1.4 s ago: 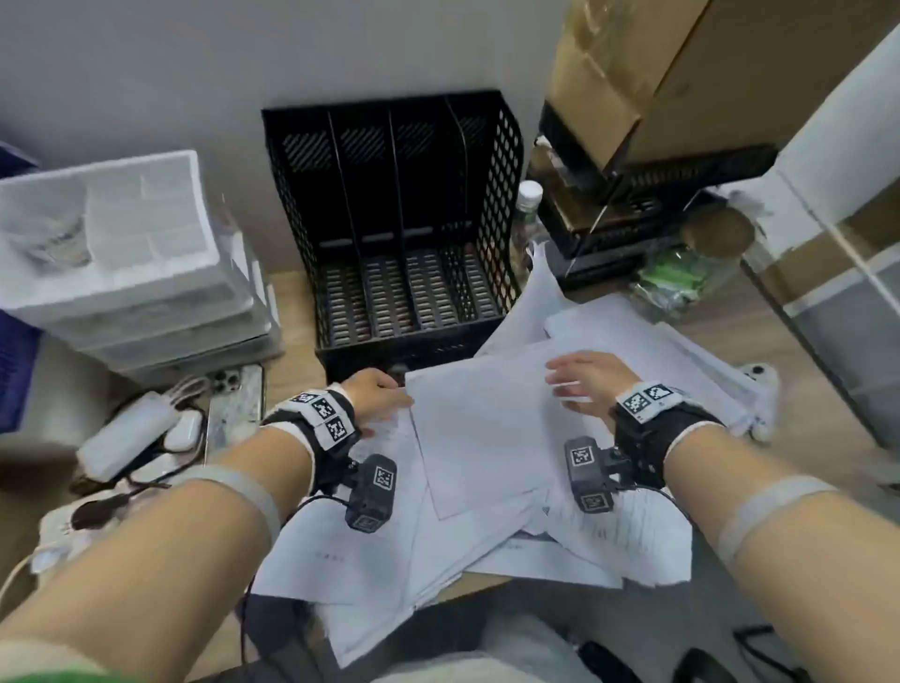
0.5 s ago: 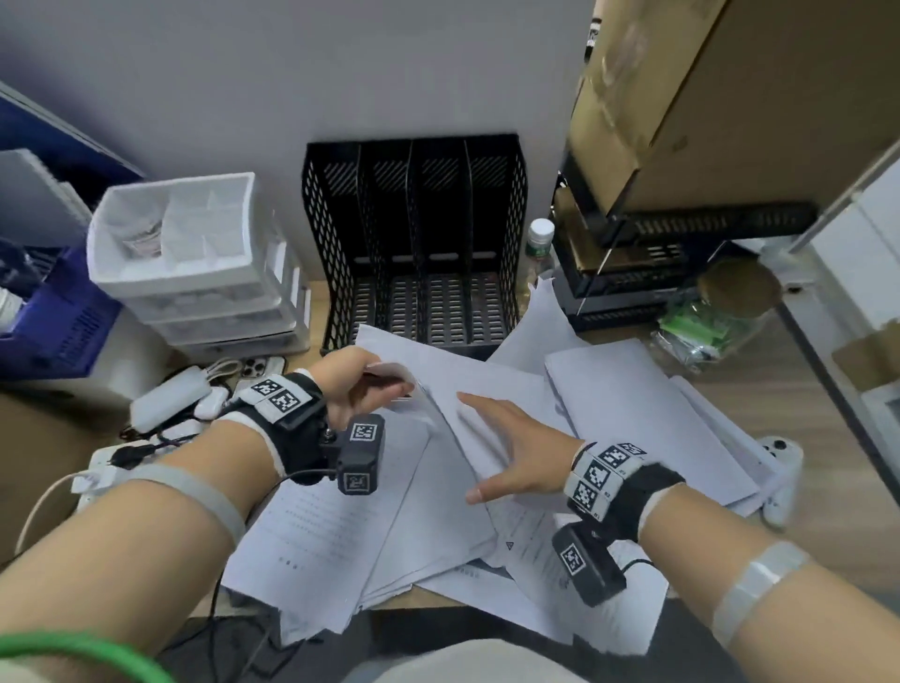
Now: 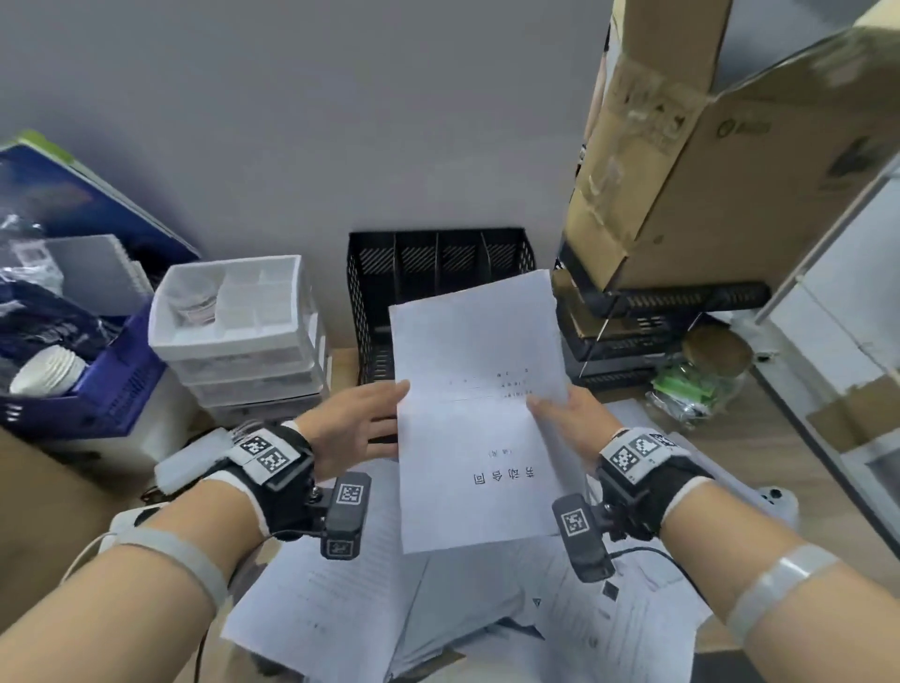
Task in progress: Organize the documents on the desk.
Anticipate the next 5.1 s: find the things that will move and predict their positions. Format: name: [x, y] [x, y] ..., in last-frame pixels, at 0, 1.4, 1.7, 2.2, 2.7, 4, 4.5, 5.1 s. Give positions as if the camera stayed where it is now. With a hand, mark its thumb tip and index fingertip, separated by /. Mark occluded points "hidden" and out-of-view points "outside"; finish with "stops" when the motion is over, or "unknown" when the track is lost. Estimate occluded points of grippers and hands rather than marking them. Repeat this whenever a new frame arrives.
contract document bundle with title cover: [481, 413] [319, 457] [235, 466] [190, 415] [283, 407] [438, 449] [459, 421] [439, 398]
stapled printed text document: [323, 591] [323, 591] [323, 591] [372, 488] [398, 388] [432, 455] [455, 427] [437, 402]
white sheets with faint table: [689, 465] [689, 465] [689, 465] [689, 465] [689, 465] [689, 465] [689, 465] [613, 362]
white document with small title: [546, 412] [546, 412] [546, 412] [546, 412] [546, 412] [546, 412] [546, 412] [539, 454]
left hand: [413, 391]/[424, 395] [279, 482]/[286, 478] [198, 495]/[207, 490] [158, 463]/[167, 451] [250, 426]/[260, 420] [387, 441]/[395, 432] [427, 424]/[430, 416] [403, 399]/[410, 389]
right hand: [528, 398]/[522, 390] [419, 505]/[392, 480] [435, 595]/[356, 564] [404, 539]/[387, 533] [403, 413]/[398, 420] [586, 537]/[618, 495] [560, 491]/[580, 428] [634, 418]/[637, 417]

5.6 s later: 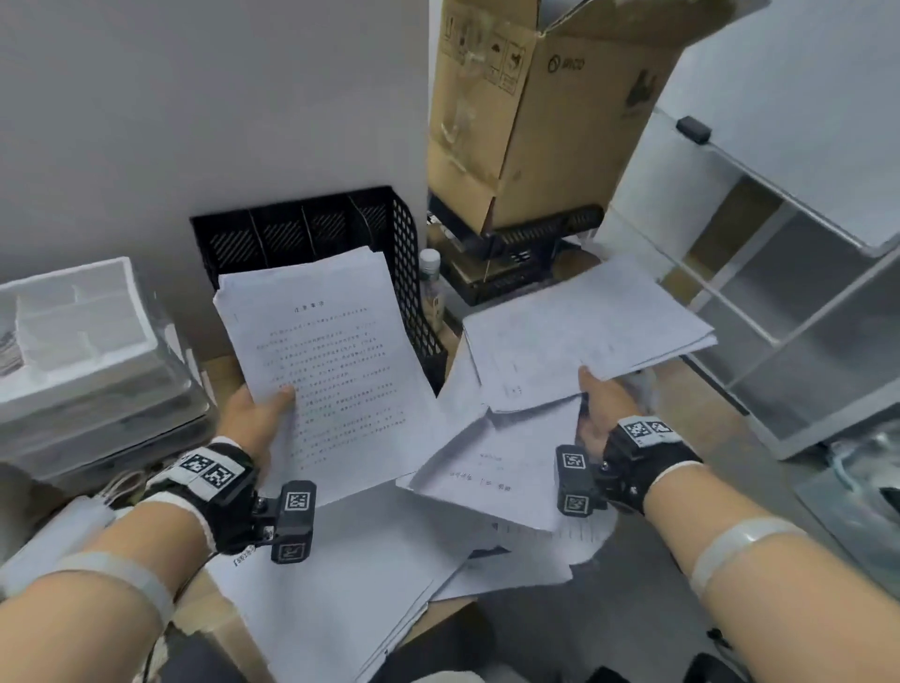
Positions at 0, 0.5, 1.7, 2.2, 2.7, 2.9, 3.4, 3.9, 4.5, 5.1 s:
contract document bundle with title cover: [335, 373] [321, 412] [392, 418] [329, 430] [279, 496] [280, 529] [284, 549] [261, 515] [285, 427] [321, 498]
stapled printed text document: [335, 377] [321, 417] [400, 424] [497, 439] [483, 479] [490, 495] [495, 517] [403, 462] [281, 433] [317, 504]
white sheets with faint table: [584, 335] [572, 412] [575, 387] stops
white document with small title: [499, 462] [489, 531] [489, 531] [489, 531] [489, 531] [489, 531] hidden hidden hidden hidden
left hand: [291, 388]/[287, 373] [285, 424]/[281, 412] [331, 414]/[341, 417] [283, 433]/[293, 434] [229, 512]/[227, 515] [233, 555]/[234, 558] [237, 581]/[236, 579] [201, 538]/[210, 535] [158, 424]/[232, 422] [260, 524]/[267, 497]
right hand: [580, 366]/[564, 381] [608, 422]/[601, 427] [468, 414]/[459, 409] [549, 386]/[535, 387] [486, 410]/[471, 422] [461, 439]/[446, 448] [469, 478]/[424, 460] [424, 404]/[409, 402] [361, 390]/[351, 384] [375, 454]/[375, 453]

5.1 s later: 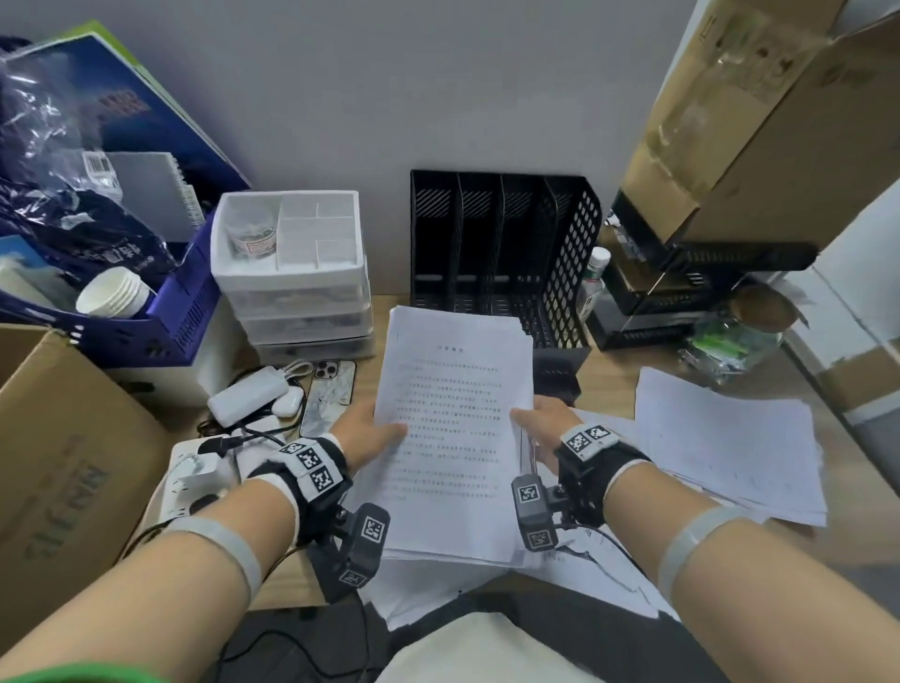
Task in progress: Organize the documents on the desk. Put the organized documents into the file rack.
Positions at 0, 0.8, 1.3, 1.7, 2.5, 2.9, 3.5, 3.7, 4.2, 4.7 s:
contract document bundle with title cover: [453, 434] [457, 381] [457, 390] [450, 369] [453, 371] [453, 288] [471, 247] [462, 239] [437, 230] [441, 271]
stapled printed text document: [450, 437] [458, 381] [455, 378] [452, 376] [454, 375] hidden hidden hidden hidden hidden
left hand: [405, 433]/[413, 414] [414, 381]/[424, 345] [408, 402]/[415, 389] [409, 369]/[406, 345] [420, 379]/[415, 371] [418, 338]/[425, 325] [446, 370]/[428, 297] [445, 350]/[424, 287] [436, 310]/[429, 292] [400, 357]/[403, 347]
right hand: [508, 415]/[504, 415] [505, 351]/[499, 333] [496, 376]/[496, 359] [502, 361]/[496, 345] [488, 363]/[503, 357] [397, 307]/[422, 334] [485, 229]/[478, 206] [481, 221]/[475, 202] [456, 225]/[447, 189] [439, 323]/[441, 326]

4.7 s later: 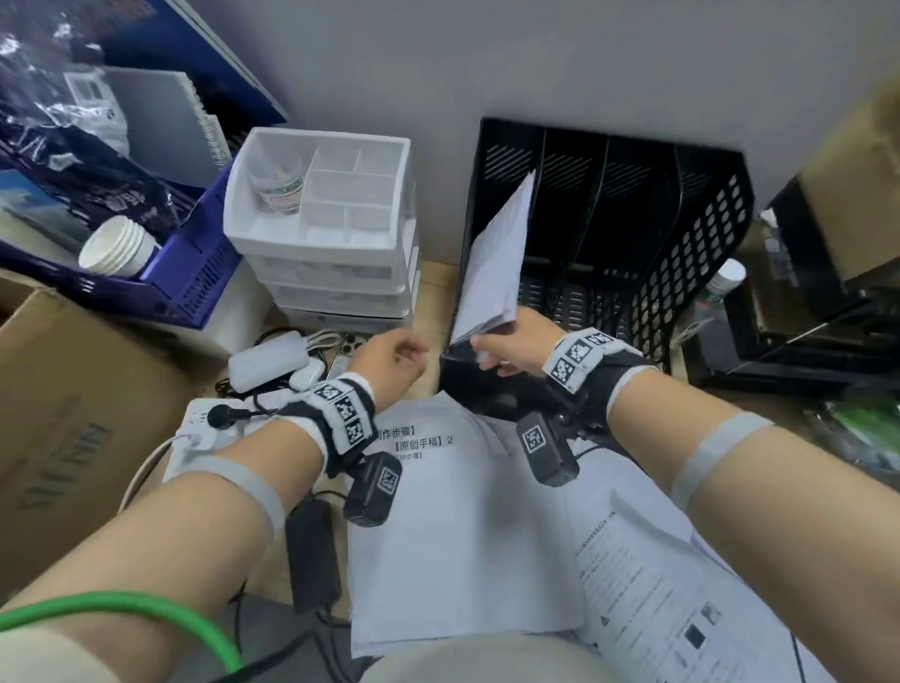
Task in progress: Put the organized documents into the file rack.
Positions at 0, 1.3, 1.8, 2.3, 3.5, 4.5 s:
highlighted notes sheets: [464, 542] [452, 363] [406, 452] [439, 476] [558, 393] [448, 509]
three-column notes sheet: hidden hidden hidden hidden [586, 514] [482, 424]
left hand: [422, 365]/[428, 354] [365, 480]/[367, 418] [347, 447]/[367, 430] [372, 465]/[387, 448] [496, 418]/[497, 395] [387, 495]/[376, 492]
right hand: [473, 340]/[477, 341] [505, 434]/[503, 434] [421, 503]/[425, 478] [510, 473]/[496, 462] [667, 544]/[663, 525] [563, 474]/[554, 437]

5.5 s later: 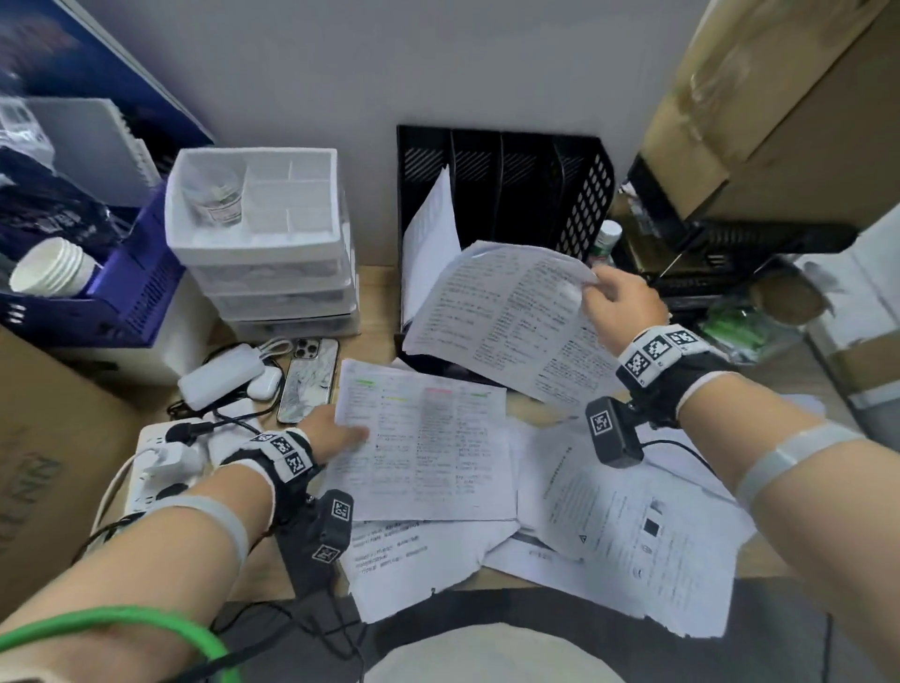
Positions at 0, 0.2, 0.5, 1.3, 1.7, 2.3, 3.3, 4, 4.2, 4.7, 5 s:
highlighted notes sheets: [425, 444] [394, 460] [352, 488] hidden hidden [456, 434] [750, 456] [749, 440] [753, 420] [708, 427] [686, 437]
three-column notes sheet: [513, 321] [510, 391] [434, 441] [430, 515] [430, 515] [463, 427] [745, 453] [746, 440] [754, 419] [706, 423] [688, 434]
papers with bold heading: [415, 560] [415, 560] [415, 560] [385, 426] [382, 426] [404, 547] stops
torn instruction sheet: [633, 521] [633, 521] [633, 521] [633, 521] [633, 521] [633, 521] [633, 521] [643, 501] [609, 466] [510, 452] [472, 465]
blank white sheet: hidden hidden hidden hidden hidden hidden [552, 438] [598, 389] [584, 350] [504, 365] [475, 404]
left hand: [362, 436]/[365, 429] [372, 425]/[370, 427] [366, 396]/[382, 432] [369, 485]/[377, 442] [360, 473]/[360, 443] [391, 400]/[399, 407] [550, 456]/[528, 419] [564, 388]/[573, 382] [530, 341]/[535, 338] [440, 365]/[449, 358] [421, 376]/[406, 374]
right hand: [591, 289]/[587, 296] [566, 327]/[565, 336] [494, 390]/[487, 402] [424, 397]/[417, 377] [419, 377]/[413, 387] [573, 375]/[572, 386] [803, 533]/[793, 533] [787, 510]/[773, 518] [785, 491]/[773, 500] [727, 511]/[722, 520] [716, 527]/[710, 533]

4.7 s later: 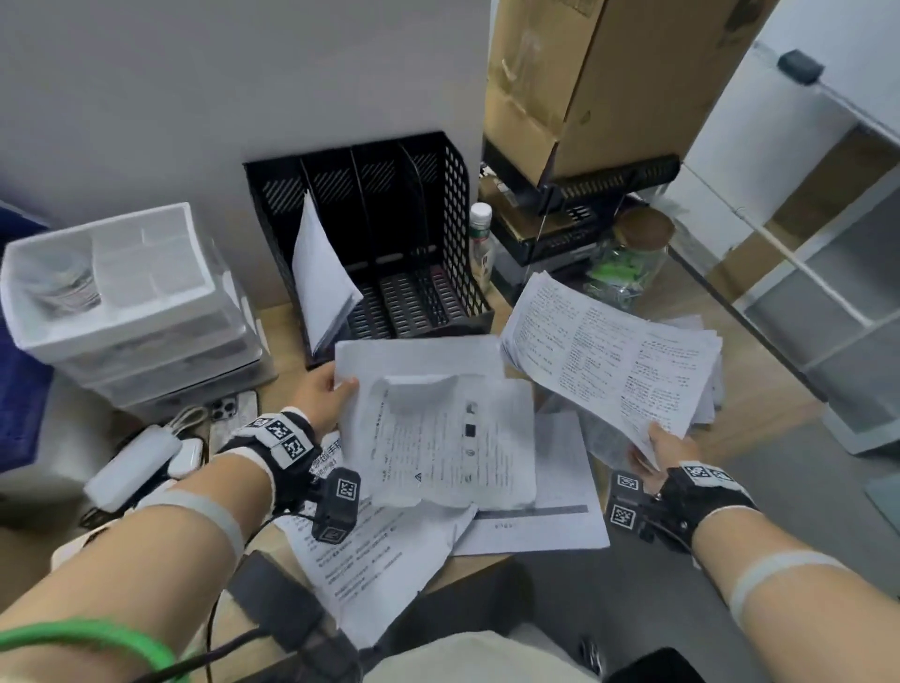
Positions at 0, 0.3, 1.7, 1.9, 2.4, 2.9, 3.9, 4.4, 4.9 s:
highlighted notes sheets: [612, 359] [596, 374] [467, 394] [459, 397] [463, 424] [426, 424] [385, 406] [389, 400] [405, 403]
three-column notes sheet: [612, 356] [599, 370] [470, 390] [462, 393] [468, 424] [443, 418] [384, 404] [387, 394] hidden
torn instruction sheet: [450, 441] [421, 467] [440, 499] stops
blank white sheet: [415, 362] [401, 407] [511, 478] [511, 478] hidden hidden hidden hidden hidden
notes sheet with yellow-green highlights: [605, 439] hidden [607, 435] [612, 424] [519, 396] [474, 419] [510, 389] [493, 353] [452, 381]
left hand: [354, 381]/[361, 372] [341, 398]/[327, 401] [420, 391]/[418, 388] [409, 396]/[407, 391] [449, 419]/[454, 421] [427, 439]/[431, 428] [337, 397]/[351, 408] [391, 365]/[410, 378] [399, 416]/[401, 399]
right hand: [647, 426]/[646, 435] [640, 443]/[639, 450] [626, 479]/[614, 425] [642, 455]/[619, 429] [538, 428]/[520, 404] [476, 473]/[466, 436] [583, 319]/[553, 315] [417, 388]/[404, 390] [418, 383]/[387, 342]

